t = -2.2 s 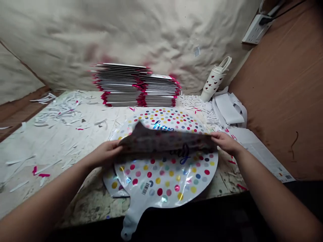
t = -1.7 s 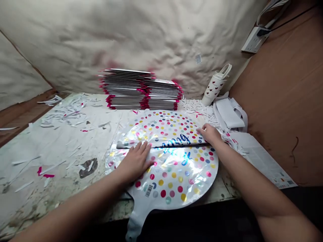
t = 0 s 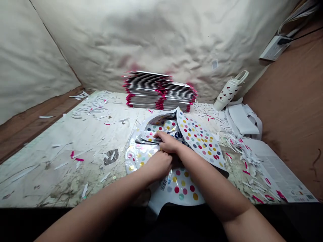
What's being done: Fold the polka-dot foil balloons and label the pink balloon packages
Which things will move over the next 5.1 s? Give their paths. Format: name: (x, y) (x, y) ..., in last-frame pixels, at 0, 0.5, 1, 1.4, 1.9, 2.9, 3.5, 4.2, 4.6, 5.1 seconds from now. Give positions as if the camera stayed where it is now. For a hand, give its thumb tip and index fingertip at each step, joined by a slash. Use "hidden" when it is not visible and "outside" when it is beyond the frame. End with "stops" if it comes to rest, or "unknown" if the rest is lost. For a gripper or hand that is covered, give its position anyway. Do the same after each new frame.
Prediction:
polka-dot happy birthday foil balloon: (177, 131) (165, 127) (162, 128) (174, 108) (178, 161) (174, 167) (176, 166) (176, 169) (174, 162) (169, 157)
left hand: (173, 162)/(172, 159) (151, 152)/(149, 155) (148, 161)/(149, 154) (148, 164)/(148, 153) (162, 141)/(164, 146) (186, 170)/(192, 159) (181, 159)/(182, 145) (188, 162)/(192, 149) (181, 165)/(186, 153) (177, 188)/(175, 166)
right hand: (162, 144)/(153, 137) (152, 143)/(151, 139) (146, 141)/(145, 139) (189, 115)/(184, 111) (185, 181)/(178, 175) (192, 177)/(184, 174) (198, 176)/(192, 174) (203, 185)/(194, 181) (203, 176)/(198, 181) (196, 151)/(195, 152)

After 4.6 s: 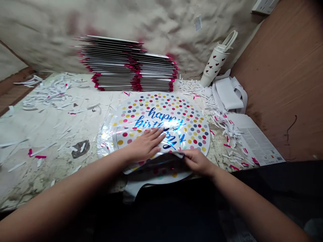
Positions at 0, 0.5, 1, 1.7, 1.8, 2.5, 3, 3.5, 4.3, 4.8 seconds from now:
polka-dot happy birthday foil balloon: (151, 147) (146, 142) (149, 145) (161, 148) (161, 141) (156, 140) (155, 132) (156, 161) (192, 127) (190, 134)
pink and white balloon package: (253, 139) (253, 139) (253, 139) (253, 139) (253, 139) (253, 139) (256, 138) (185, 134) (162, 164) (162, 169)
left hand: (160, 148)/(166, 136) (154, 172)/(153, 151) (150, 164)/(150, 146) (148, 158)/(149, 162) (150, 152)/(145, 159) unknown
right hand: (179, 157)/(175, 162) (175, 133)/(176, 133) (166, 159)/(164, 156) (173, 153)/(170, 154) (173, 143)/(172, 147) (152, 150)/(152, 131) (289, 168)/(277, 157) (179, 158)/(174, 157) (195, 128)/(195, 127) (193, 138)/(193, 136)

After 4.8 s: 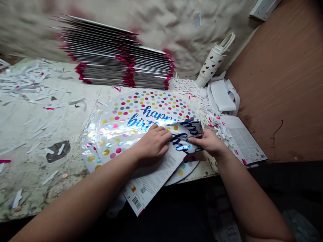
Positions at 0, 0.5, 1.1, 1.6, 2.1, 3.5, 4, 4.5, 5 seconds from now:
pink and white balloon package: (154, 173) (154, 175) (158, 158) (174, 166) (173, 177) (172, 145) (155, 157) (156, 155) (158, 143)
left hand: (166, 145)/(168, 144) (167, 146)/(169, 146) (162, 138)/(166, 137) (162, 150)/(161, 156) (160, 161)/(156, 176) (161, 171)/(161, 159) (140, 194)/(150, 187) (130, 168)/(130, 166) (146, 155)/(144, 157)
right hand: (188, 141)/(187, 138) (174, 132)/(178, 133) (179, 141)/(180, 126) (184, 127)/(181, 128) (167, 153)/(162, 155) (173, 171)/(171, 144) (168, 193)/(162, 189) (168, 188)/(157, 178) (156, 171)/(152, 161)

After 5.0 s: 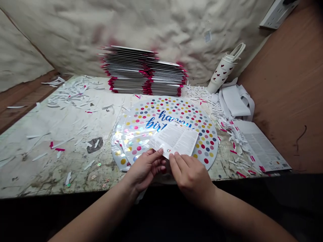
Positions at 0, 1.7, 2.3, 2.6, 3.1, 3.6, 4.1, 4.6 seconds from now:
polka-dot happy birthday foil balloon: (168, 128) (168, 128) (168, 132) (168, 132) (167, 134) (164, 133) (167, 123) (163, 117)
pink and white balloon package: (174, 141) (138, 50) stops
right hand: (173, 164)/(170, 155) (186, 177)/(176, 165) (178, 175)/(179, 165) (173, 155)/(175, 163) (180, 174)/(170, 161) (213, 149)/(203, 141) (205, 122)/(206, 129) (189, 111)/(196, 106)

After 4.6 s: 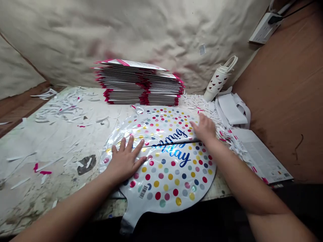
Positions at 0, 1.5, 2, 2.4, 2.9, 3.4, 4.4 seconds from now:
polka-dot happy birthday foil balloon: (161, 129) (150, 128) (147, 128) (158, 112) (166, 145) (162, 143) (159, 142)
left hand: (145, 157)/(143, 141) (143, 168)/(148, 166) (119, 146)/(122, 149) (137, 167)/(131, 146) (147, 163)/(156, 166) (147, 173)/(149, 163) unknown
right hand: (188, 123)/(195, 117) (142, 152)/(131, 139) (136, 151)/(134, 138) (176, 115)/(173, 111) (169, 165)/(161, 157) (171, 154)/(165, 148) (164, 157)/(152, 148)

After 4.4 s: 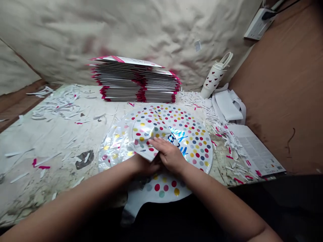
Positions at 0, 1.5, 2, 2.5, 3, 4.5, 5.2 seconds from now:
polka-dot happy birthday foil balloon: (155, 138) (145, 147) (152, 166) (152, 160) (149, 159) (171, 162) (157, 150)
right hand: (160, 152)/(148, 143) (173, 143)/(169, 128) (174, 156)/(167, 155) (180, 154)/(186, 163) (177, 148)/(179, 152) (180, 166)/(176, 166) (162, 151)/(163, 138)

